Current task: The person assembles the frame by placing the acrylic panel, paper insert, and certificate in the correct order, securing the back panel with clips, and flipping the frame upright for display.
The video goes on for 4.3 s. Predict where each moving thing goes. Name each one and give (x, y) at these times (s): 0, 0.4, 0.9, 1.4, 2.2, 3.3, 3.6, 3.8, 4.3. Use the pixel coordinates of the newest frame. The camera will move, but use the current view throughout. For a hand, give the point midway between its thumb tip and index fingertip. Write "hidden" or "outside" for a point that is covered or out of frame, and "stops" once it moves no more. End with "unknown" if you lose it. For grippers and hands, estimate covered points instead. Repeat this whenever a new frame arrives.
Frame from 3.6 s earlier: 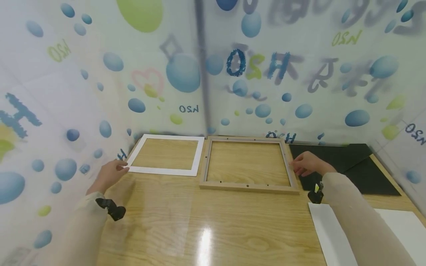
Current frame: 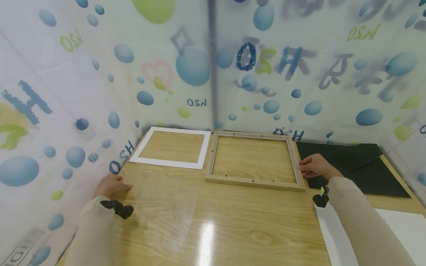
left hand: (122, 183) (121, 182) (128, 175) (130, 175) (130, 174) (118, 171) (120, 174) (119, 176) (113, 177)

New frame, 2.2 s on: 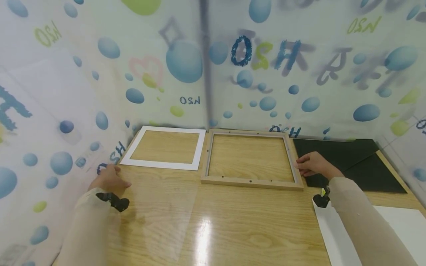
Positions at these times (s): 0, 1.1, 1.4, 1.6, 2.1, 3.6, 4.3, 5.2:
clear acrylic panel: (153, 203) (151, 207) (152, 207) (152, 207) (151, 205) (158, 190) (175, 177) (206, 166)
left hand: (121, 178) (108, 175) (110, 179) (108, 180) (102, 182) (106, 161) (129, 152) (159, 143)

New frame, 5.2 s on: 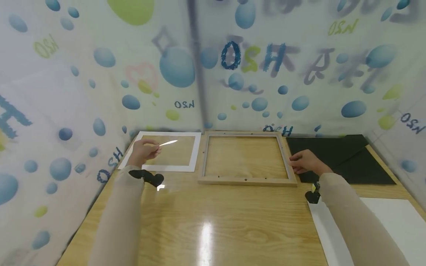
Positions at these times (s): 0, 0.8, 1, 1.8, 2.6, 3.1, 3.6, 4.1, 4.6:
clear acrylic panel: (202, 167) (227, 159) (232, 159) (244, 158) stops
left hand: (155, 146) (181, 137) (188, 136) (206, 132) (206, 134) stops

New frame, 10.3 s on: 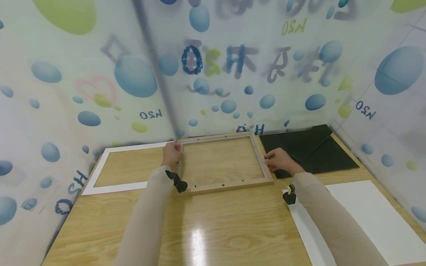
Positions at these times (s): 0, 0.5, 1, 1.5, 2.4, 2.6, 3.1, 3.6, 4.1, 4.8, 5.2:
left hand: (179, 150) (179, 149) (178, 150) (164, 152) (112, 170) (105, 174) (102, 180) (100, 182) (96, 182) (85, 187) (81, 186)

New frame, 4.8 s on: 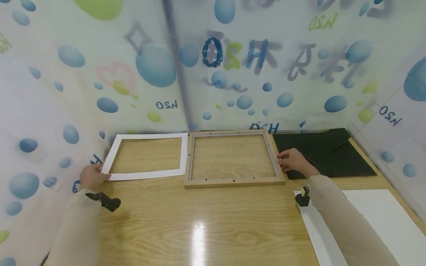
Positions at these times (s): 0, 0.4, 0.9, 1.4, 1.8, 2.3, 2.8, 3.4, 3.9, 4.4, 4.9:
white paper mat insert: (146, 156) (145, 154) (144, 150) (142, 145) (140, 141) (145, 142) (167, 146) (189, 150) (205, 149) (216, 151) (227, 151)
left hand: (101, 172) (97, 171) (92, 163) (85, 158) (84, 155) (90, 157) (117, 162) (143, 161) (158, 160) (170, 161) (181, 161)

